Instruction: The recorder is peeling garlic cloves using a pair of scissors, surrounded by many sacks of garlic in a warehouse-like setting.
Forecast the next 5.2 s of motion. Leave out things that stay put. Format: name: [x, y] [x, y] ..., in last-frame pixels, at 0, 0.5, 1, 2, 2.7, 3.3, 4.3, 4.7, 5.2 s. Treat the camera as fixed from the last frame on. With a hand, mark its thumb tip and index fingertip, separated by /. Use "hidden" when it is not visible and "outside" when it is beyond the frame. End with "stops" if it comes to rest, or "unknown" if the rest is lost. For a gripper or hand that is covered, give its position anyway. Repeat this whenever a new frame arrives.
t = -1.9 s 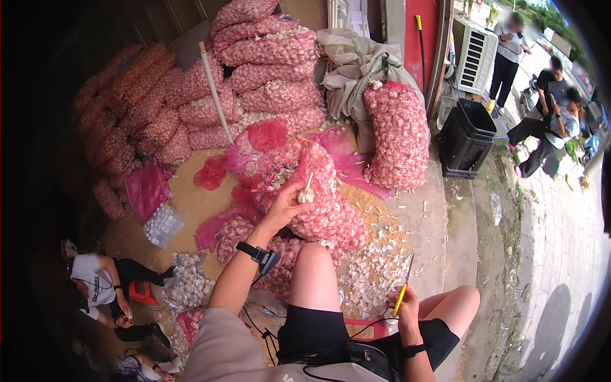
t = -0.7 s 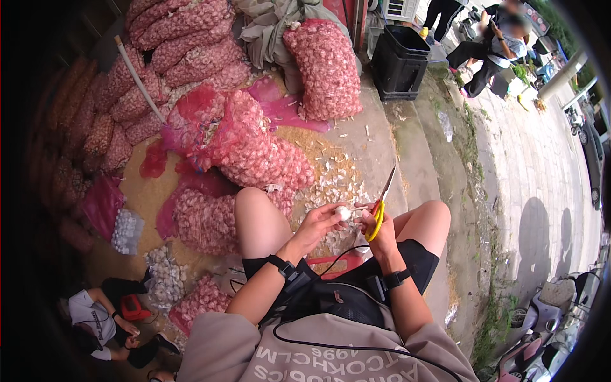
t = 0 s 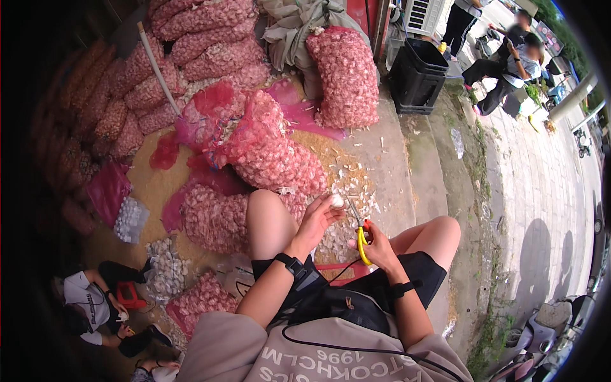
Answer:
white garlic bulb: [337, 201] [342, 205] [342, 205] [350, 211] [358, 223] [364, 227] [362, 228] [362, 230] [361, 233]
yellow and red scissors: [361, 229] [361, 230] [361, 231] [374, 223] [377, 220] [382, 218] [377, 218] [376, 221] [373, 222]
left hand: [328, 199]/[335, 198] [335, 203]/[341, 201] [334, 204]/[341, 201] [346, 218]/[345, 205] [358, 236]/[357, 217] [358, 234]/[358, 219] [351, 225]/[349, 223] [355, 231]/[358, 221] [352, 232]/[353, 230]
right hand: [348, 242]/[362, 227] [349, 240]/[361, 232] [349, 240]/[361, 239] [362, 228]/[362, 232] [361, 232]/[364, 227] [362, 233]/[366, 223] [358, 235]/[364, 225] [367, 225]/[362, 229] [364, 226]/[361, 232]

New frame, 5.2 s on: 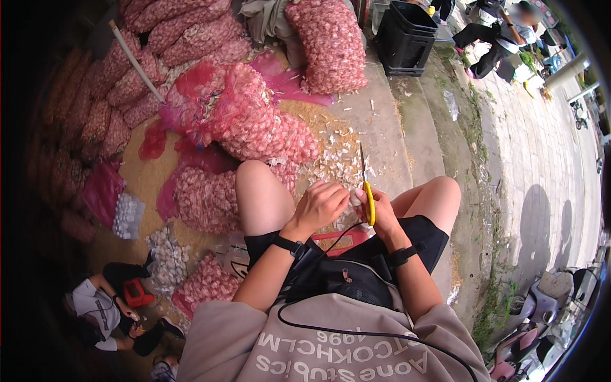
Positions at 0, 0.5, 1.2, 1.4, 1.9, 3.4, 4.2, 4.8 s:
left hand: [345, 197]/[346, 194] [332, 183]/[332, 179] [352, 206]/[353, 189] [350, 199]/[349, 184] [351, 202]/[360, 187] [352, 206]/[357, 189] [346, 191]/[352, 192] [351, 204]/[354, 194]
right hand: [357, 190]/[356, 196] [352, 203]/[351, 193] [358, 195]/[356, 190] [361, 195]/[363, 186] [360, 197]/[363, 188] [360, 197]/[355, 194] stops

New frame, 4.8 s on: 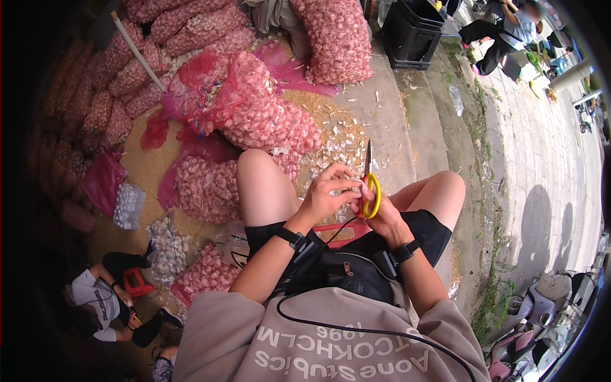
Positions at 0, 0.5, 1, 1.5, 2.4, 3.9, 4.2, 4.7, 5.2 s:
white garlic bulb: [357, 189] [355, 190] [358, 190] [344, 173] [326, 167] [334, 171] [352, 187] [361, 186] [359, 184]
yellow and red scissors: [369, 180] [369, 179] [372, 178] [370, 176] [357, 195] [365, 187] [372, 179] [380, 176] [376, 175]
left hand: [354, 196]/[358, 185] [349, 185]/[349, 183] [336, 169]/[335, 160] [347, 180]/[348, 166] [329, 174]/[329, 160] [335, 182]/[334, 163] [348, 196]/[353, 180] [346, 190]/[349, 172] [352, 193]/[354, 178]
right hand: [363, 185]/[358, 183] [364, 186]/[359, 183] [366, 185]/[361, 183] [363, 182]/[356, 181] [346, 212]/[362, 189] [352, 197]/[365, 196] [358, 187]/[357, 187] [369, 183]/[365, 177] [367, 183]/[360, 180]

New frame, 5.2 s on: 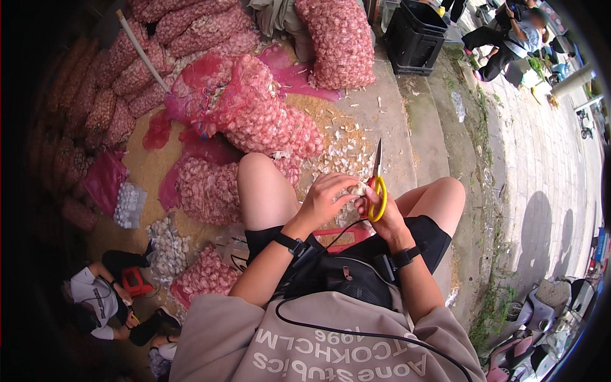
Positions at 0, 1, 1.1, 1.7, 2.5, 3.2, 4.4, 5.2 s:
white garlic bulb: [360, 189] [358, 195] [357, 196] [358, 197] [353, 193] [355, 198] [346, 126] [405, 193]
yellow and red scissors: [377, 180] [376, 186] [376, 186] [374, 185] [370, 186] [372, 184] [368, 116] [429, 187]
left hand: [353, 197]/[355, 183] [351, 196]/[357, 189] [350, 196]/[356, 189] [347, 192]/[348, 191] [350, 194]/[353, 186] [346, 191]/[348, 185] [327, 164]/[326, 162] [332, 170]/[332, 168]
right hand: [368, 188]/[361, 185] [360, 197]/[359, 191] [360, 198]/[359, 191] [362, 192]/[358, 195] [357, 199]/[356, 190] [358, 195]/[359, 191] [362, 126]/[350, 125] [416, 199]/[414, 192]

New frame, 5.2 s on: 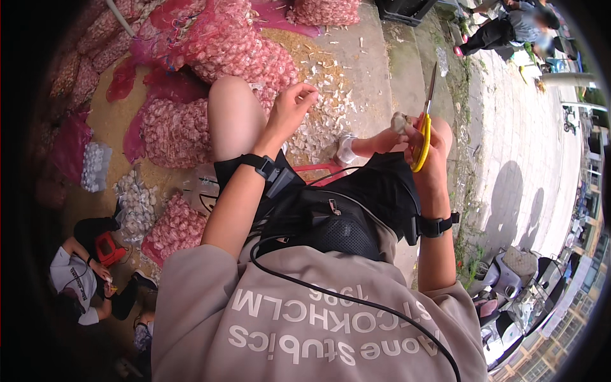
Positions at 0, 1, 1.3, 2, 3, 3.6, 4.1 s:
white garlic bulb: [399, 122] [344, 122] stops
yellow and red scissors: [425, 119] [362, 113] stops
left hand: [316, 95]/[315, 94] [346, 134]/[351, 110] [348, 129]/[352, 109] [340, 114]/[348, 111] [338, 116]/[339, 110] stops
right hand: [411, 129]/[408, 123] [353, 121]/[348, 117] stops

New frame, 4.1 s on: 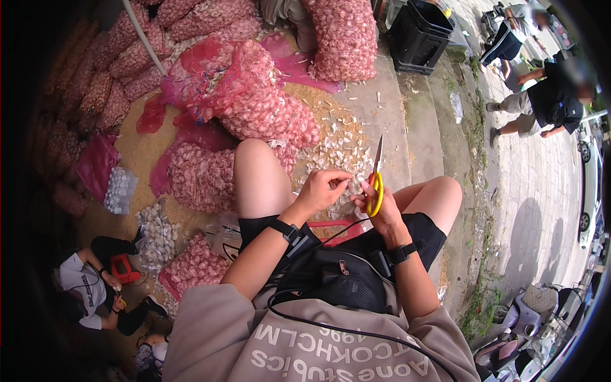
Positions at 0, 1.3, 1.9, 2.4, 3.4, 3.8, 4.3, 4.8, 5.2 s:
left hand: [347, 182]/[351, 177] [350, 186]/[349, 181] [347, 185]/[348, 181] [353, 190]/[351, 184] stops

